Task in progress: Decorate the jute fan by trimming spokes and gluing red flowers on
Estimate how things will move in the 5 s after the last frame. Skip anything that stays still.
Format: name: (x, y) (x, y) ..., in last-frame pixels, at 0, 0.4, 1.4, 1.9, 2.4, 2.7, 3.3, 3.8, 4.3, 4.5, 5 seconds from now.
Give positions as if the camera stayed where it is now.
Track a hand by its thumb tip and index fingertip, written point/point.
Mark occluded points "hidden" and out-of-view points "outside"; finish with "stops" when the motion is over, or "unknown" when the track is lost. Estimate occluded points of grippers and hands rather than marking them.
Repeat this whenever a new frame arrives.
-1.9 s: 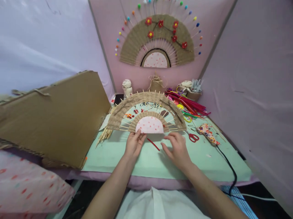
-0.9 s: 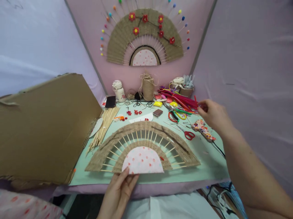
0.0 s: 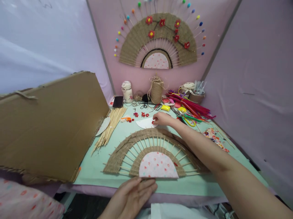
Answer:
floral patterned glue gun: (215, 137) (215, 137) (215, 137) (213, 135) (216, 141) (219, 149) (190, 159) (186, 159) stops
red pipe-cleaner flower: (154, 122) (153, 114) (157, 146) (152, 147) (153, 148) (168, 150) (165, 156) (165, 156) stops
left hand: (143, 178)/(147, 178) (150, 185)/(152, 175) (152, 145)/(148, 142) (146, 148)/(141, 145) (147, 149)/(142, 144) (162, 149)/(157, 145) (156, 149)/(159, 149) (156, 149)/(157, 148) stops
right hand: (155, 122)/(154, 121) (153, 113)/(152, 116) (202, 136)/(202, 133) (211, 140)/(217, 133) unknown

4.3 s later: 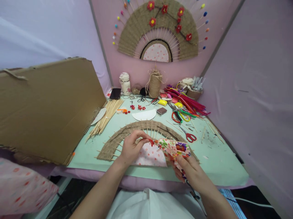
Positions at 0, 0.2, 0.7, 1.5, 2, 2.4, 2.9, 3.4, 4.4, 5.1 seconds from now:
floral patterned glue gun: (174, 148) (174, 149) (173, 149) (216, 142) (234, 144) stops
red pipe-cleaner flower: (152, 143) (152, 143) (151, 143) (163, 126) (171, 129) stops
left hand: (148, 139)/(147, 138) (148, 139)/(147, 138) (148, 139)/(147, 138) (160, 125)/(157, 118) (167, 128)/(168, 123) (166, 129)/(168, 123) (166, 130)/(167, 124) (166, 129)/(167, 124) (166, 129)/(166, 125) (159, 121)/(160, 118)
right hand: (175, 154)/(171, 165) (174, 154)/(170, 165) (174, 154)/(170, 166) (214, 147)/(200, 148) (230, 148)/(216, 148) (232, 148)/(219, 151) (231, 148)/(219, 150) (231, 147)/(220, 149) (230, 147)/(220, 149) (227, 147)/(218, 150)

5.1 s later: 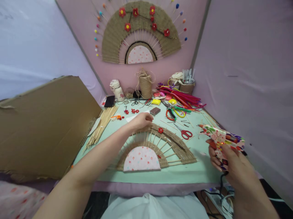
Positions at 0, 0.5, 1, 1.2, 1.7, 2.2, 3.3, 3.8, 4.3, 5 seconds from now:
floral patterned glue gun: (223, 139) (224, 138) (217, 138) (211, 138) (191, 141) (186, 143) (186, 143) (186, 144) (207, 138) (220, 137)
small red flower bud: (123, 117) (123, 116) (132, 111) (142, 118) (161, 128) (164, 132) (165, 132) (165, 133) (166, 129) (153, 122)
left hand: (150, 123)/(152, 120) (122, 117)/(123, 116) (132, 113)/(130, 111) (144, 118)/(142, 115) (163, 129)/(164, 126) (166, 133)/(165, 129) (167, 133)/(164, 131) (167, 133)/(164, 131) (166, 129)/(166, 129) (153, 120)/(153, 121)
right hand: (217, 143)/(211, 146) (214, 142)/(213, 146) (212, 140)/(207, 147) (208, 142)/(204, 151) (192, 146)/(193, 159) (185, 150)/(189, 164) (186, 149)/(187, 164) (185, 149)/(188, 165) (204, 143)/(203, 156) (212, 142)/(212, 152)

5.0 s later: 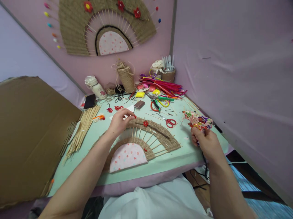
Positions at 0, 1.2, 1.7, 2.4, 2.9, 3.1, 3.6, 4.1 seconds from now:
small red flower bud: (136, 117) (143, 119) stops
left hand: (134, 116)/(135, 117) (142, 117)/(144, 119) (143, 118)/(144, 119) (144, 119)/(145, 121) (143, 119)/(145, 122) (144, 119)/(145, 121) (141, 118)/(143, 119) (143, 119)/(145, 121)

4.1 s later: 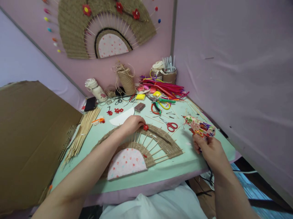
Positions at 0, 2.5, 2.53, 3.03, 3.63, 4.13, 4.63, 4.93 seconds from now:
floral patterned glue gun: (200, 128) (198, 130) (198, 129) (197, 129) (198, 129) (199, 133) (169, 146) (168, 145)
red pipe-cleaner flower: (117, 111) (117, 111) (117, 111) (117, 111) (116, 108) (127, 125) (142, 132) (143, 136)
left hand: (143, 122)/(145, 125) (106, 114)/(108, 113) (107, 114)/(108, 113) (105, 112)/(108, 110) (114, 107)/(114, 108) (128, 121)/(126, 120) (144, 131)/(142, 129) (144, 133)/(143, 131)
right hand: (193, 134)/(197, 146) (191, 136)/(197, 150) (191, 136)/(197, 150) (190, 136)/(198, 150) (191, 135)/(197, 149) (191, 141)/(196, 153) (165, 153)/(169, 164) (165, 154)/(168, 163)

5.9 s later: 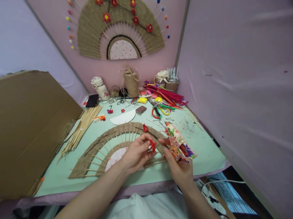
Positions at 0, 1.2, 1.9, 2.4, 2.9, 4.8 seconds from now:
floral patterned glue gun: (179, 144) (177, 141) (169, 145) (153, 150) (153, 150) (190, 137)
red pipe-cleaner flower: (152, 146) (149, 147) (129, 137) (131, 140) (132, 142) (134, 126)
left hand: (153, 141)/(151, 141) (153, 153)/(152, 140) (130, 135)/(130, 131) (134, 140)/(132, 136) (136, 140)/(133, 138) (134, 123)/(134, 124)
right hand: (164, 150)/(163, 142) (165, 146)/(163, 144) (161, 153)/(160, 158) (151, 158)/(151, 167) (151, 158)/(153, 170) (183, 142)/(177, 141)

